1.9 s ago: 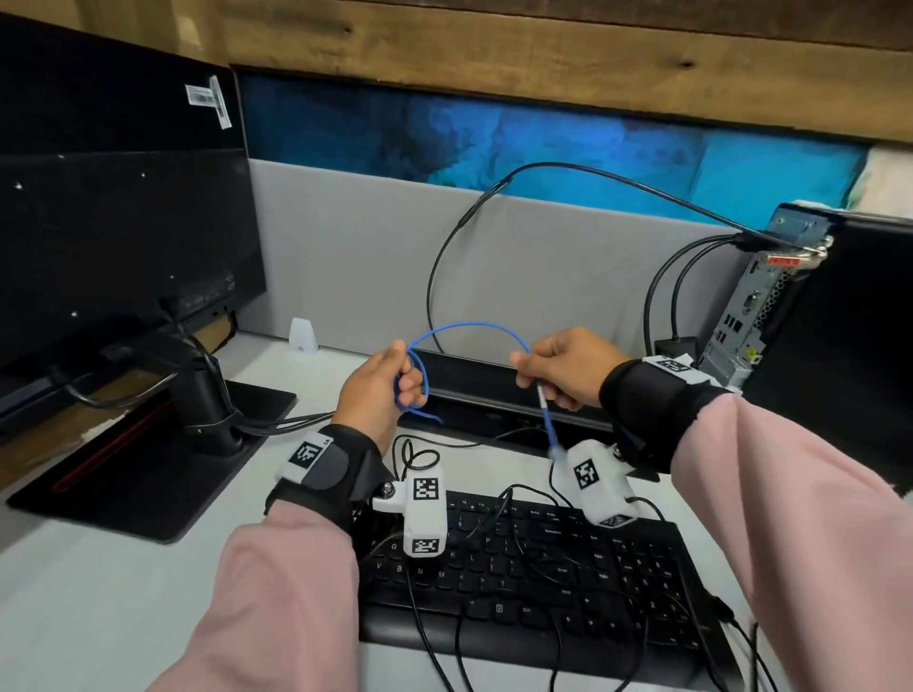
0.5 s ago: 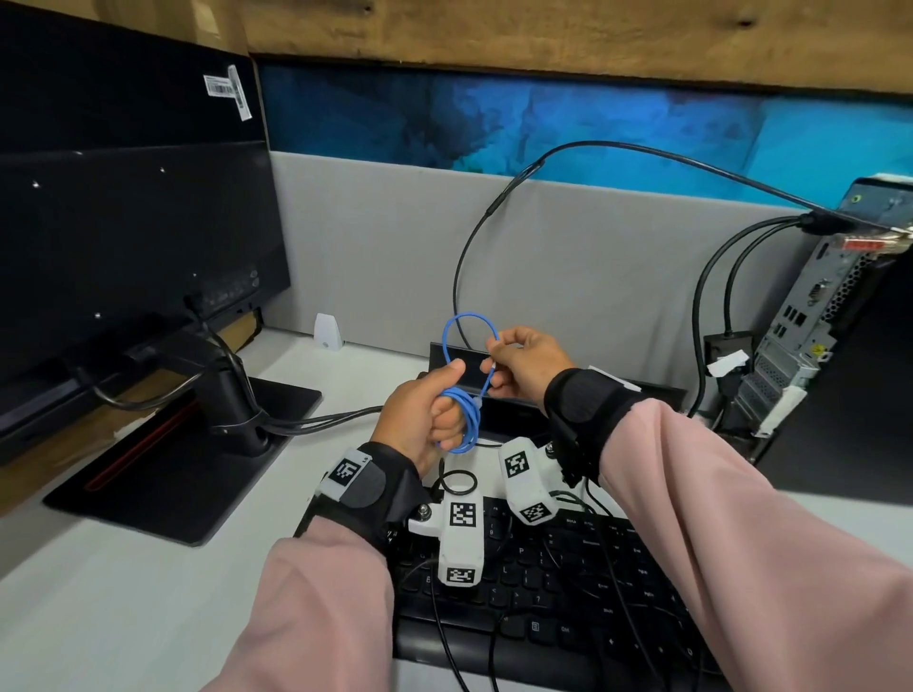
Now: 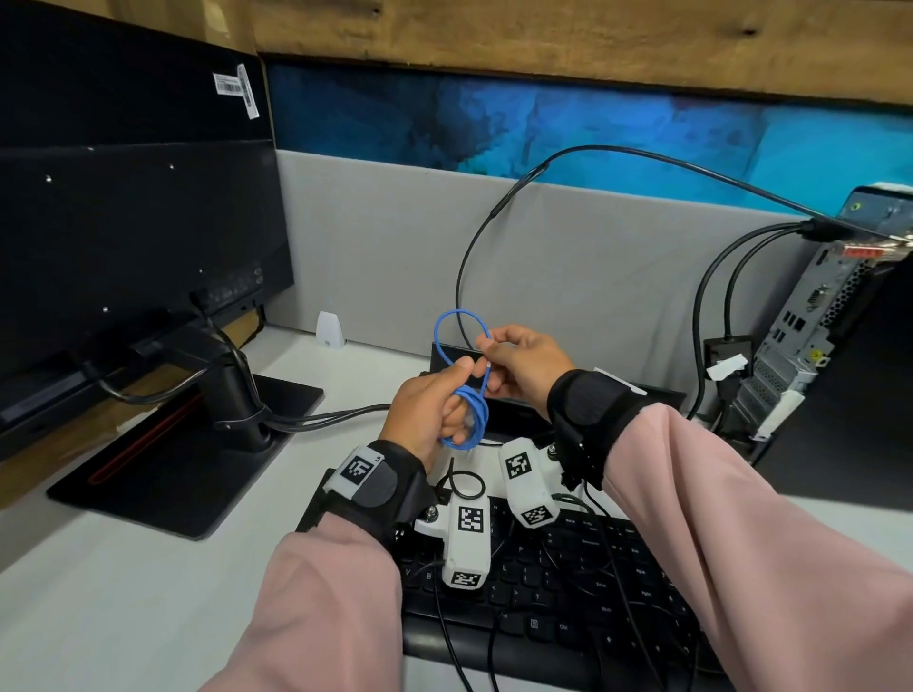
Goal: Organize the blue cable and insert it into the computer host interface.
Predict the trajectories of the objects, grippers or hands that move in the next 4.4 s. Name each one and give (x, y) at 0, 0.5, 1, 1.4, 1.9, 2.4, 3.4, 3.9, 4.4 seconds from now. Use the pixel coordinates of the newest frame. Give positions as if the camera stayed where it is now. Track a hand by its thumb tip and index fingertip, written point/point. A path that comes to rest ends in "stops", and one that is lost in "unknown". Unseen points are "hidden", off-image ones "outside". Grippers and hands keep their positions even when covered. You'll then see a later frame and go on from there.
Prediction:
blue network cable: (468, 397) (455, 378) (525, 371) (549, 369) (587, 420) (591, 411) (587, 393) (586, 386) (617, 394)
left hand: (466, 361)/(465, 406) (430, 341)/(443, 377) (503, 342)/(513, 374) (505, 344)/(507, 376) (565, 358)/(554, 391) (588, 359)/(575, 389) (596, 359)/(584, 389) (593, 352)/(580, 379) (619, 351)/(615, 382)
right hand: (479, 338)/(480, 344) (459, 385)/(478, 389) (584, 364)/(575, 370) (776, 353)/(765, 364) (740, 365)/(732, 359) (735, 349)/(730, 338) (741, 326)/(748, 316) (752, 323)/(744, 315) (619, 380)/(626, 357)

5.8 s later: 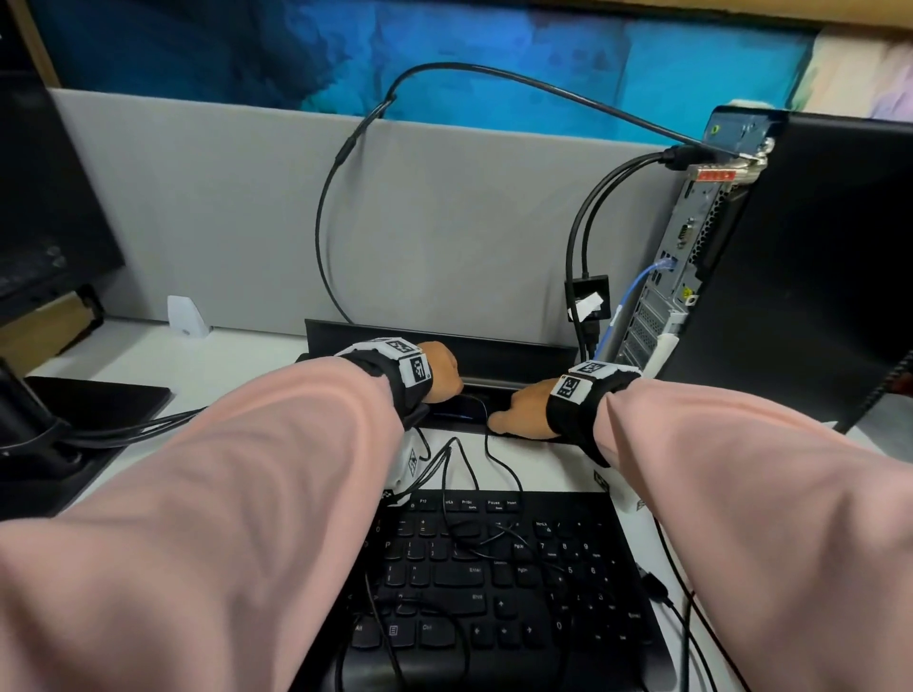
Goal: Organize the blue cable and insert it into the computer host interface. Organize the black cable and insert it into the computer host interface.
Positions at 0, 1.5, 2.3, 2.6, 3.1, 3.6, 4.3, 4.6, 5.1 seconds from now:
thin black mouse cable: (692, 635) (692, 635) (692, 635) (692, 635) outside (696, 636) (521, 426) (500, 403) (508, 422)
left hand: (455, 382)/(452, 387) (448, 403)/(445, 406) (443, 394)/(443, 399) (444, 368)/(444, 359) (529, 462)/(526, 479) (647, 483)/(626, 469) (460, 348)/(483, 376) (392, 362)/(396, 466) (564, 511)/(541, 513)
right hand: (488, 417)/(516, 428) (468, 428)/(505, 423) (483, 362)/(503, 403) (512, 381)/(524, 401) (663, 592)/(670, 586) (703, 483)/(688, 460) (547, 469)/(548, 490) (546, 458)/(548, 477) (495, 413)/(492, 427)

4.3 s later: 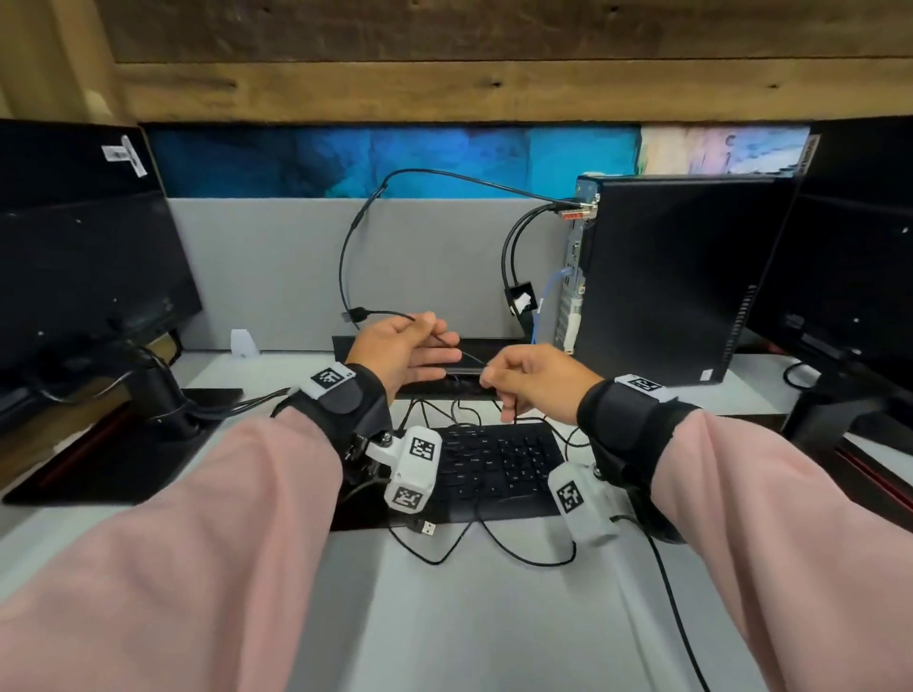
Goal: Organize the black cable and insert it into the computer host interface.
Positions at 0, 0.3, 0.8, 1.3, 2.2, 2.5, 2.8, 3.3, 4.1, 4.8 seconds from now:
thin black mouse cable: (471, 358) (459, 348) (461, 353) (477, 380) (457, 410) (468, 376) (478, 371) (474, 366) (483, 323) (435, 318)
left hand: (431, 314)/(445, 328) (397, 327)/(404, 386) (488, 384)/(483, 397) (467, 369)/(465, 364) (422, 353)/(433, 345) (406, 391)/(409, 378) (404, 403)/(386, 380) (382, 364)/(389, 366) (472, 328)/(475, 346) (421, 316)/(421, 314)
right hand: (483, 373)/(486, 386) (482, 367)/(486, 380) (450, 339)/(450, 348) (457, 352)/(449, 337) (506, 429)/(484, 425) (536, 344)/(525, 356) (606, 265)/(567, 290) (547, 312)/(543, 304) (491, 300)/(477, 299) (469, 336)/(437, 339)

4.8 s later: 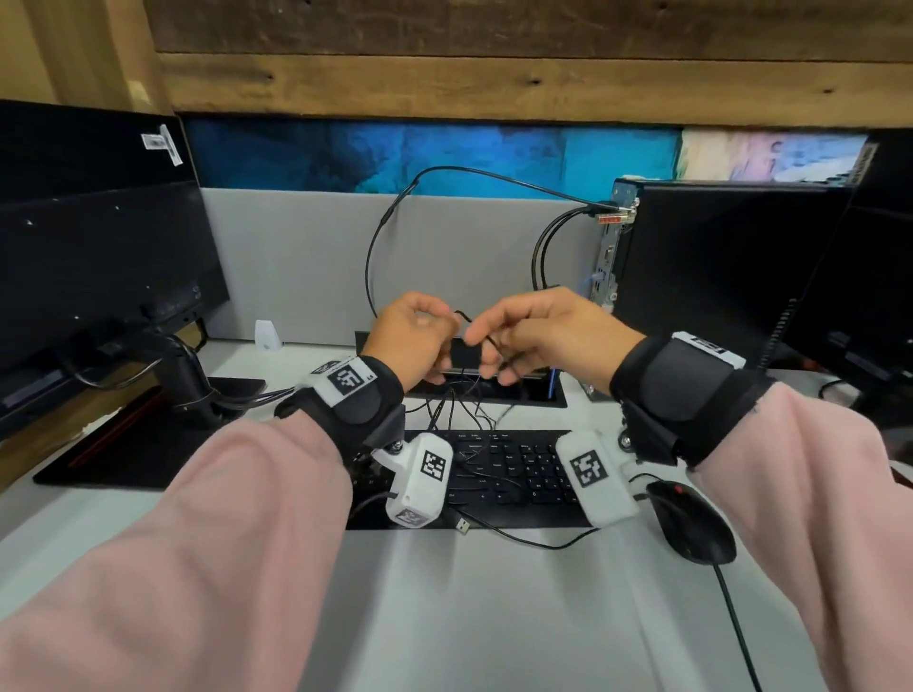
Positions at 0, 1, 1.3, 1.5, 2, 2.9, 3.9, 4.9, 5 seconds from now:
thin black mouse cable: (468, 320) (487, 321) (506, 304) (486, 321) (505, 285) (492, 292) (485, 297) (483, 294) (492, 287)
left hand: (452, 316)/(452, 315) (478, 314)/(478, 339) (462, 317)/(460, 343) (462, 317)/(459, 344) (466, 307)/(467, 337) (453, 307)/(448, 339) (459, 305)/(455, 339) (458, 302)/(456, 336) (451, 303)/(445, 339)
right hand: (504, 340)/(471, 342) (488, 323)/(480, 326) (567, 279)/(555, 283) (556, 314)/(538, 288) (548, 261)/(537, 264) (530, 298)/(521, 278) (528, 298)/(515, 272) (512, 280)/(502, 285) (548, 260)/(537, 266)

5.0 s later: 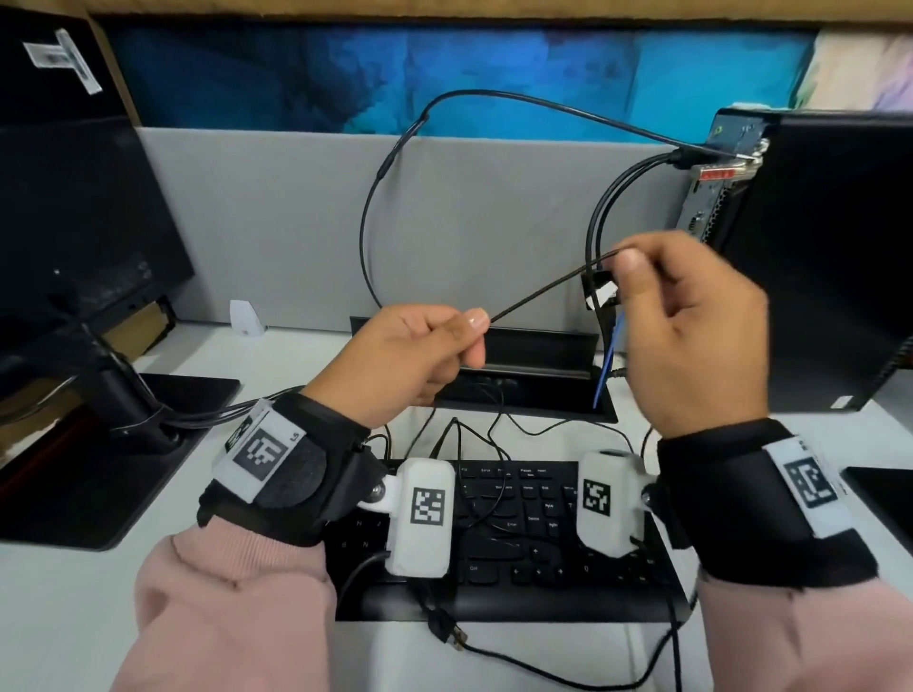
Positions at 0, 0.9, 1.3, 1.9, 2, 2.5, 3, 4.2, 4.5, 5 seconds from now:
thin black mouse cable: (545, 288) (528, 305) (509, 309) (499, 318) (513, 307) (495, 318) (546, 288) (581, 283) (562, 376) (528, 330)
left hand: (479, 315)/(468, 368) (463, 304)/(453, 359) (485, 309)/(479, 365) (488, 309)/(484, 363) (484, 314)/(479, 367) (483, 307)/(479, 362) (496, 325)/(488, 375) (495, 334)/(489, 394) (501, 354)/(486, 421) (490, 311)/(481, 382)
right hand: (642, 248)/(618, 254) (612, 277)/(596, 283) (535, 301)/(533, 320) (504, 321)/(497, 337) (547, 292)/(538, 308) (497, 329)/(481, 331) (621, 245)/(598, 258) (708, 197)/(677, 208) (628, 346)/(587, 265) (548, 368)/(542, 374)

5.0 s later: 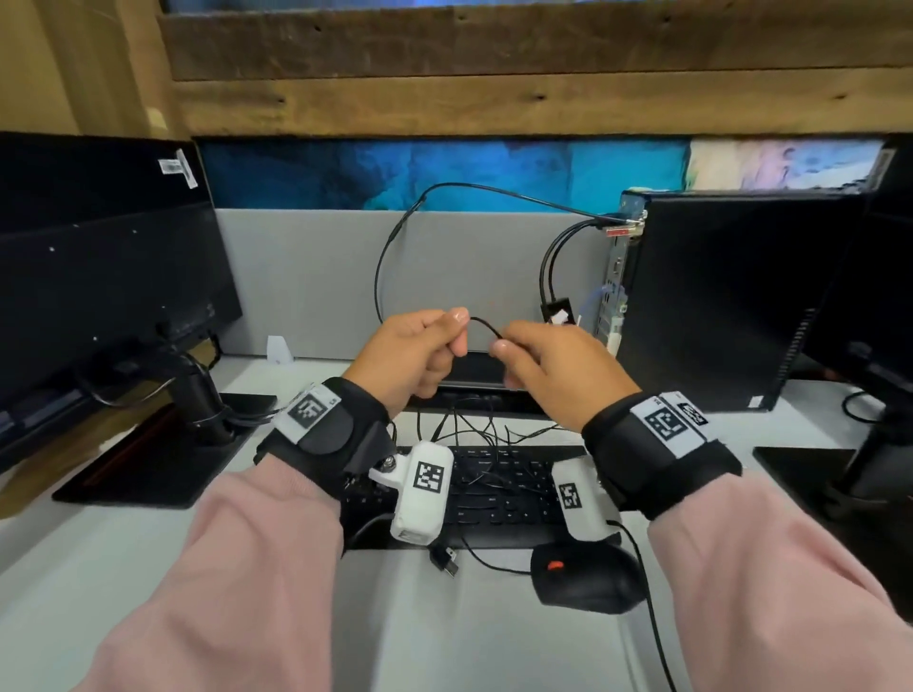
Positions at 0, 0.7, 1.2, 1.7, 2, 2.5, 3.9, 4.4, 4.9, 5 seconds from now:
thin black mouse cable: (484, 322) (439, 359) (490, 347) (464, 361) (497, 369) (455, 377) (495, 374) (463, 368) (498, 370) (499, 360)
left hand: (461, 312)/(455, 351) (432, 312)/(453, 316) (485, 341)/(484, 368) (465, 355)/(482, 349) (498, 357)/(501, 395) (450, 346)/(470, 342) (493, 365)/(496, 397) (455, 334)/(473, 335) (491, 360)/(489, 389) (492, 352)/(488, 388)
right hand: (497, 346)/(496, 354) (463, 405)/(502, 423) (506, 337)/(504, 343) (465, 405)/(490, 418) (503, 364)/(504, 359) (471, 401)/(474, 412) (501, 378)/(494, 379) (483, 379)/(491, 394) (504, 367)/(503, 370) (521, 344)/(517, 344)

